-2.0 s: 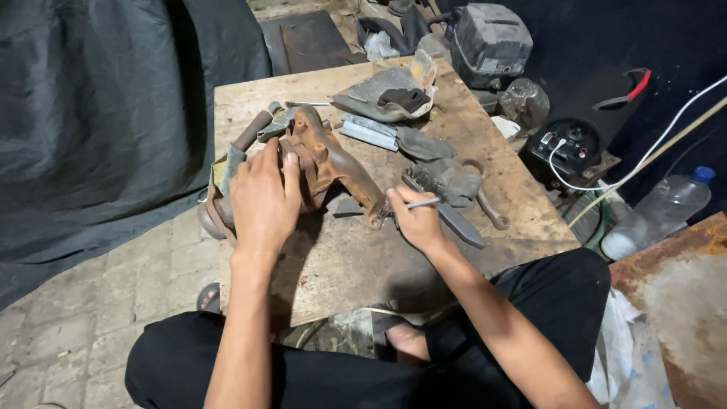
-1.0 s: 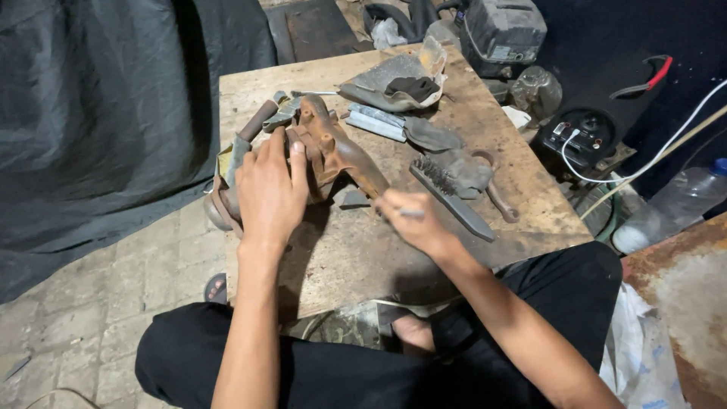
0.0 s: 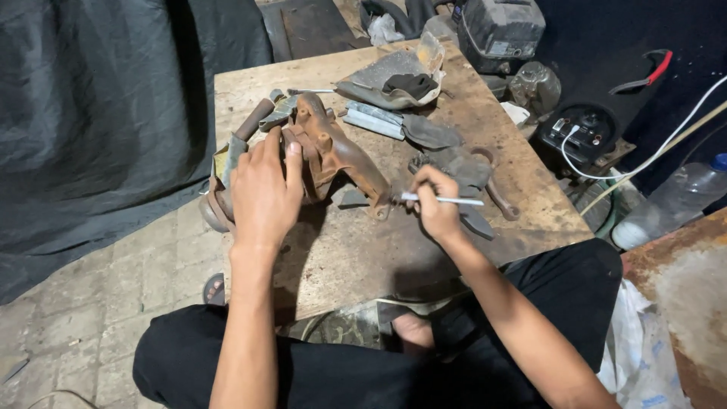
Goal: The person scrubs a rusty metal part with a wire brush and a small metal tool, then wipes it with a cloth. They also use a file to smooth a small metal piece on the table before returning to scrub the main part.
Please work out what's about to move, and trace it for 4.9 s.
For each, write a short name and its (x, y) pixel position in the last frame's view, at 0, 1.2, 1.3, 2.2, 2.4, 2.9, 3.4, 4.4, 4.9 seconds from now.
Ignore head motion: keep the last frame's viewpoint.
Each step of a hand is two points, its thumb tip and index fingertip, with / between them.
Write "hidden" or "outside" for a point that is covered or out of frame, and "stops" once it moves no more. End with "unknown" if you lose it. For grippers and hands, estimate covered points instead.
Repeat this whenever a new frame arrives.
small wire brush with thin gray handle: (436, 199) (416, 199) (408, 204) (429, 195) (422, 202) (407, 206) (405, 207) (398, 215) (422, 201)
right hand: (419, 185)/(411, 191) (401, 193)/(393, 205) (389, 200)/(383, 212) (416, 185)/(408, 198) (409, 186)/(399, 195) (382, 189)/(389, 212) (376, 192)/(384, 216) (369, 198)/(387, 218) (403, 179)/(408, 202)

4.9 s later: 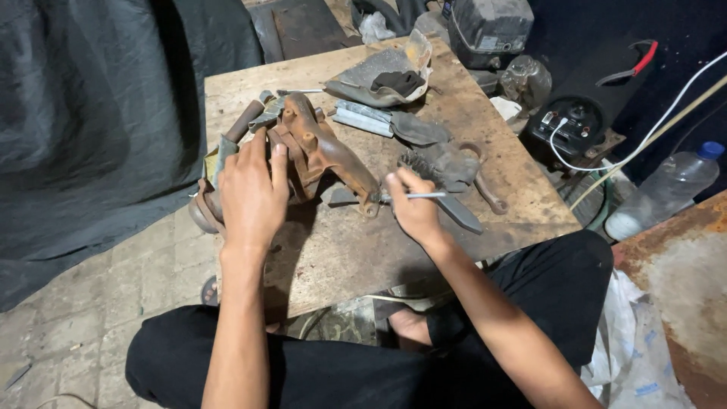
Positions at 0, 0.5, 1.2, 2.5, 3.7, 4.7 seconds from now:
small wire brush with thin gray handle: (411, 197) (418, 197) (400, 199) (361, 177) (369, 167) (368, 173)
right hand: (392, 175)/(397, 197) (396, 178)/(398, 200) (391, 186)/(379, 196) (347, 153)/(342, 171) (349, 153)/(347, 163) (352, 154)/(341, 166)

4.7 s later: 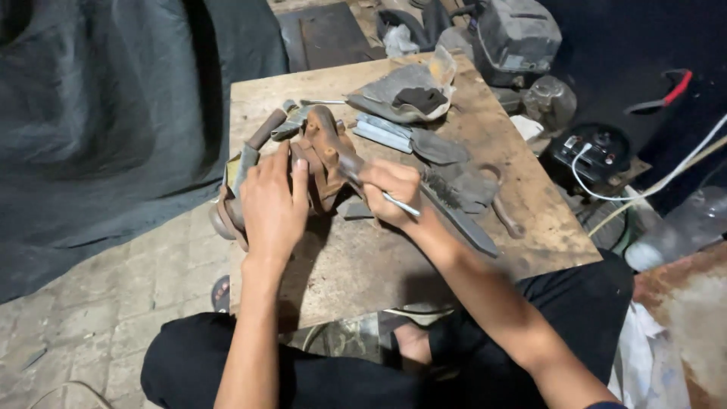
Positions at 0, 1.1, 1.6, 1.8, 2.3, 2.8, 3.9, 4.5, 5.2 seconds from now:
small wire brush with thin gray handle: (385, 195) (371, 179) (382, 172) (389, 163) (380, 188) (383, 191) (391, 172) (386, 164) (384, 171)
left hand: (303, 164)/(288, 144) (301, 164)/(284, 145) (298, 167)/(282, 146) (298, 168)/(282, 145) (299, 167)/(282, 146) (300, 167)/(284, 146) (316, 178)/(288, 145) (317, 175)/(291, 138) (314, 164)/(287, 132)
right hand: (370, 174)/(357, 186) (360, 166)/(346, 178) (362, 151)/(350, 166) (370, 142)/(360, 161) (358, 170)/(353, 183) (361, 178)/(359, 190) (370, 167)/(354, 163) (358, 164)/(362, 163) (355, 160)/(358, 167)

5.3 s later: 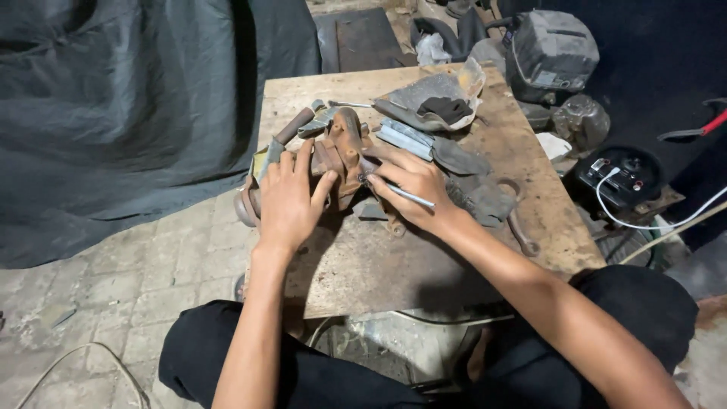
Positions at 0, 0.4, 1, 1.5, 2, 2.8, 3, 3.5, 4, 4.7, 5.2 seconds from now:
small wire brush with thin gray handle: (398, 191) (428, 186) (403, 191) (398, 197) (398, 211) (397, 183) (391, 157) (394, 176) (397, 205) stops
right hand: (365, 173)/(370, 180) (404, 171)/(397, 180) (386, 172)/(380, 190) (380, 170)/(373, 189) (381, 188)/(369, 201) (382, 173)/(368, 186) (373, 149)/(360, 162) (376, 159)/(362, 175) (383, 186)/(372, 202) (379, 179)/(373, 195) (385, 185)/(373, 201)

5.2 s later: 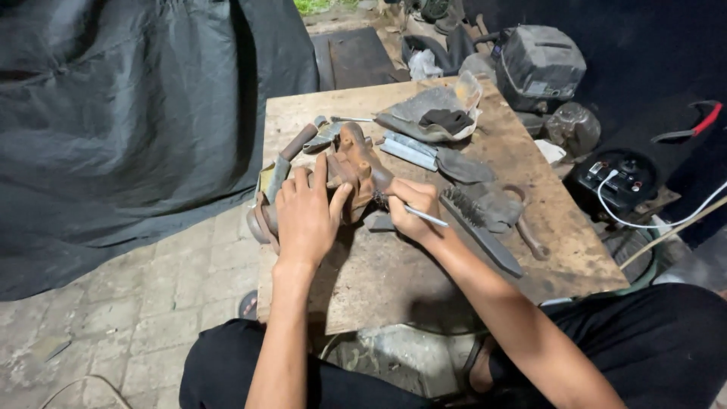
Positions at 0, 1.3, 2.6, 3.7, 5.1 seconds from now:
small wire brush with thin gray handle: (412, 211) (403, 204) (399, 183) (411, 207) (400, 190)
right hand: (396, 188)/(386, 204) (383, 180)/(379, 196) (384, 167)/(373, 178) (392, 187)/(382, 203) (377, 164)/(375, 180)

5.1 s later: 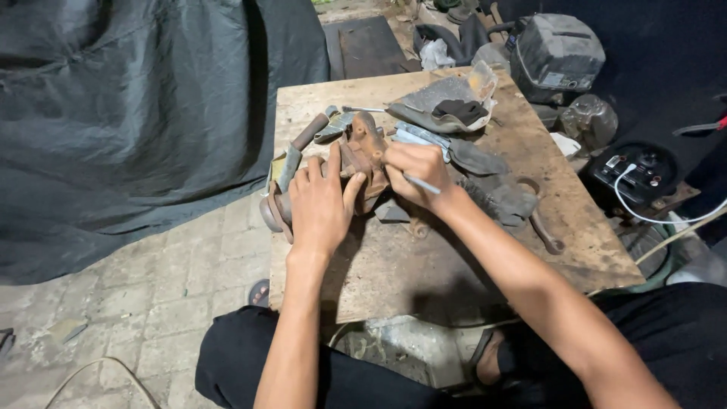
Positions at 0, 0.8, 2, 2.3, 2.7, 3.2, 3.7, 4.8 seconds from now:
small wire brush with thin gray handle: (413, 180) (419, 176) (429, 191) (424, 173) (422, 169) (464, 190) (466, 207) (438, 191)
right hand: (390, 152)/(388, 169) (398, 157)/(396, 174) (408, 167)/(400, 182) (403, 152)/(391, 167) (403, 145)/(392, 162) (443, 176)/(435, 174) (481, 167)/(479, 203) (422, 196)/(420, 184)

